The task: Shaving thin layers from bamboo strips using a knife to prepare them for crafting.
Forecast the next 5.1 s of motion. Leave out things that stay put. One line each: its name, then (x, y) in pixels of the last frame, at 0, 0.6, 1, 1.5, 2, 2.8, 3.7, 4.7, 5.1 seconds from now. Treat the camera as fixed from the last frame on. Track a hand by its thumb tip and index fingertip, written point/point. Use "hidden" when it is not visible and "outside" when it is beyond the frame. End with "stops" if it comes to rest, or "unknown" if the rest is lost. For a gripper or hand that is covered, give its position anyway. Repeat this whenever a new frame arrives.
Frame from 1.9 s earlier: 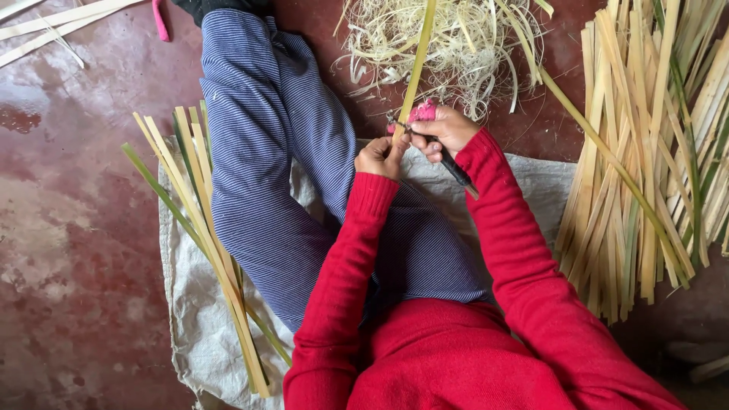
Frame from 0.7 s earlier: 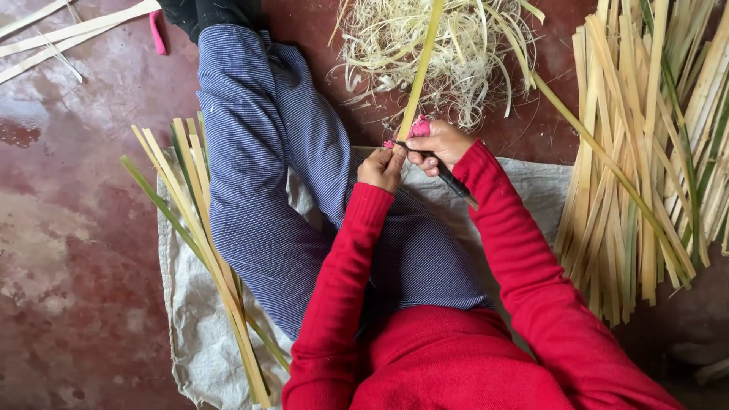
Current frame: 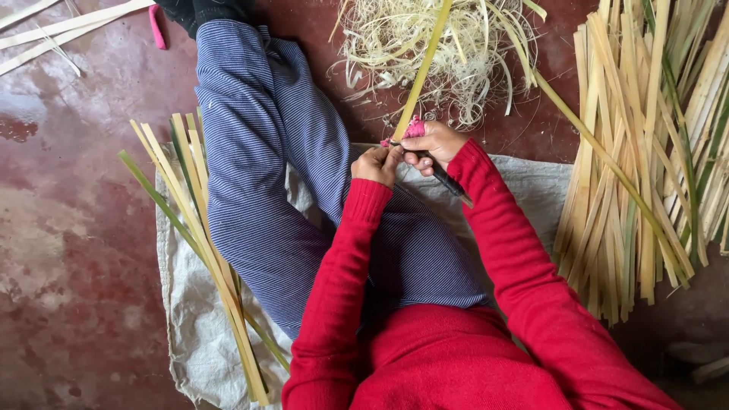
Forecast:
thin yellow bamboo strip: (409, 109) (401, 108) (397, 110) (395, 114) (393, 109) (372, 142) (383, 143) (396, 162) (384, 200)
black-handled knife: (440, 174) (438, 174) (434, 163) (444, 130) (450, 153) (432, 147) (438, 153) (464, 124) (476, 109)
left hand: (400, 148)/(397, 162) (386, 145)/(390, 144) (392, 142)/(387, 143) (389, 142)/(386, 141) (389, 127)/(391, 131) (372, 161)/(372, 163) (380, 156)/(380, 154) (398, 170)/(394, 171) (383, 207)/(382, 207)
right hand: (401, 141)/(412, 144) (401, 134)/(403, 136) (396, 128)/(395, 127) (411, 87)/(409, 84) (413, 105)/(412, 108) (394, 104)/(395, 102) (399, 118)/(398, 113) (435, 88)/(434, 85) (454, 63)/(450, 56)

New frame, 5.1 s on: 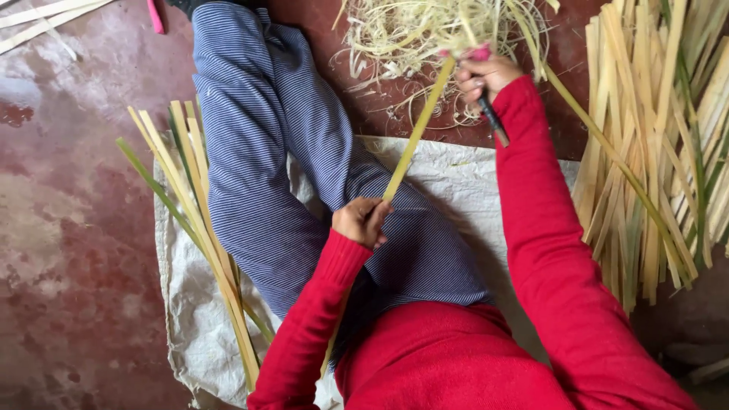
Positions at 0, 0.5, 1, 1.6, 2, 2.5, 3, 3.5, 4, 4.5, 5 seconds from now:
thin yellow bamboo strip: (388, 198) (371, 164) (388, 140) (400, 129) (397, 151) (392, 177) (395, 196) (382, 197) (397, 137) (393, 150) (391, 161)
black-handled knife: (486, 107) (493, 105) (501, 103) (448, 171) (451, 143) (468, 124) (491, 108) (509, 102) (445, 166) (447, 153) (453, 155)
left hand: (387, 206)/(386, 205) (371, 169)/(373, 172) (389, 146)/(390, 149) (396, 140)/(398, 143) (395, 155)/(395, 162) (395, 183)/(395, 183) (396, 206)/(394, 202) (389, 199)/(383, 195) (405, 143)/(403, 164) (392, 159)/(401, 168) (397, 158)/(393, 158)
right hand: (466, 58)/(462, 51) (386, 143)/(391, 130) (502, 31)/(499, 36) (409, 136)/(404, 132) (418, 107)/(412, 96) (440, 89)/(435, 82) (467, 70)/(464, 63) (498, 45)/(491, 48) (408, 135)/(409, 136) (410, 126)/(400, 113) (414, 119)/(402, 115)

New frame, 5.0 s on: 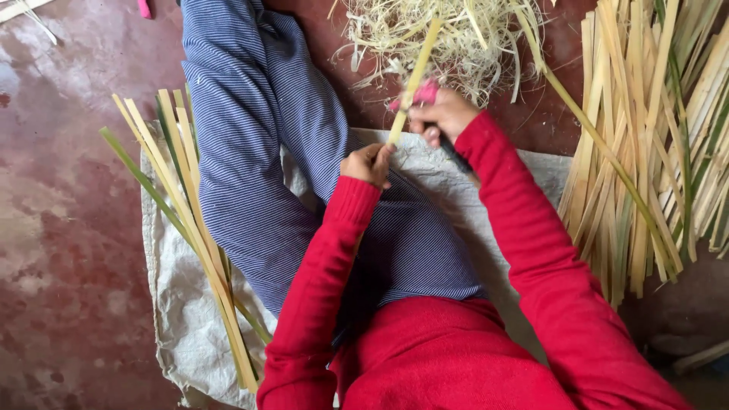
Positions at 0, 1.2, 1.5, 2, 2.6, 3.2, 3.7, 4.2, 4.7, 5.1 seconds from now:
thin yellow bamboo strip: (386, 153) (363, 178) (386, 116) (398, 134) (393, 167) (388, 184) (382, 180) (305, 173) (367, 94) (445, 80)
black-handled knife: (449, 147) (507, 106) (467, 148) (454, 139) (475, 138) (491, 123) (458, 142) (482, 125) (469, 141) (497, 117)
left hand: (392, 149)/(388, 150) (367, 185)/(367, 186) (390, 122)/(385, 120) (393, 138)/(397, 138) (390, 171)/(391, 170) (387, 186)/(387, 185) (382, 184)/(384, 184) (274, 126)/(280, 116) (288, 113)/(278, 102) (242, 153)/(232, 133)
right hand: (410, 110)/(398, 106) (496, 45)/(483, 34) (446, 75)/(442, 88) (424, 95)/(418, 84) (449, 87)/(435, 76) (466, 70)/(468, 70) (429, 101)/(436, 105) (476, 62)/(461, 66) (480, 75)/(460, 45) (521, 42)/(515, 45)

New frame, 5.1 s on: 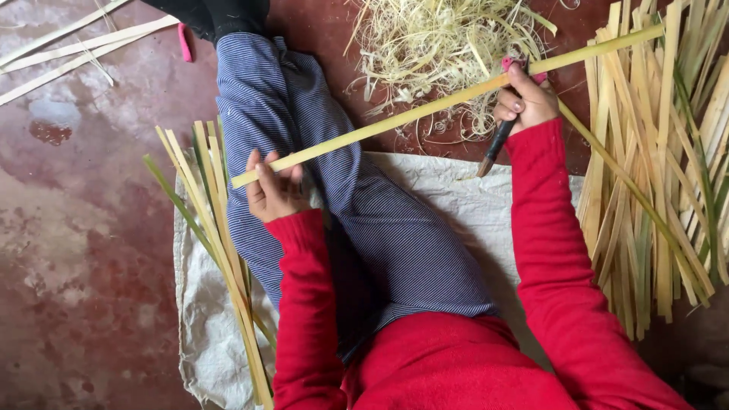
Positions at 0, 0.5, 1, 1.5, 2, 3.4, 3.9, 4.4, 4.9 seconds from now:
thin yellow bamboo strip: (447, 101) (455, 102) (454, 135) (408, 132) (414, 131) (394, 140) (393, 153) (390, 167) (391, 185)
black-handled knife: (500, 134) (491, 138) (488, 154) (462, 163) (458, 171) (452, 141) (465, 128) (474, 121) (500, 108)
left hand: (260, 169)/(252, 152) (428, 189)/(427, 178) (439, 157)/(442, 148) (406, 135)/(409, 127) (419, 143)/(414, 135) (394, 145)/(395, 152) (394, 159)/(393, 164) (394, 171)/(393, 177) (391, 188)/(391, 192)
right hand: (519, 65)/(514, 68) (496, 71)/(501, 69) (495, 82)/(487, 79) (449, 121)/(451, 128) (427, 133)/(421, 129) (421, 105)/(418, 101) (435, 92)/(431, 85) (445, 87)/(441, 82) (479, 63)/(466, 57)

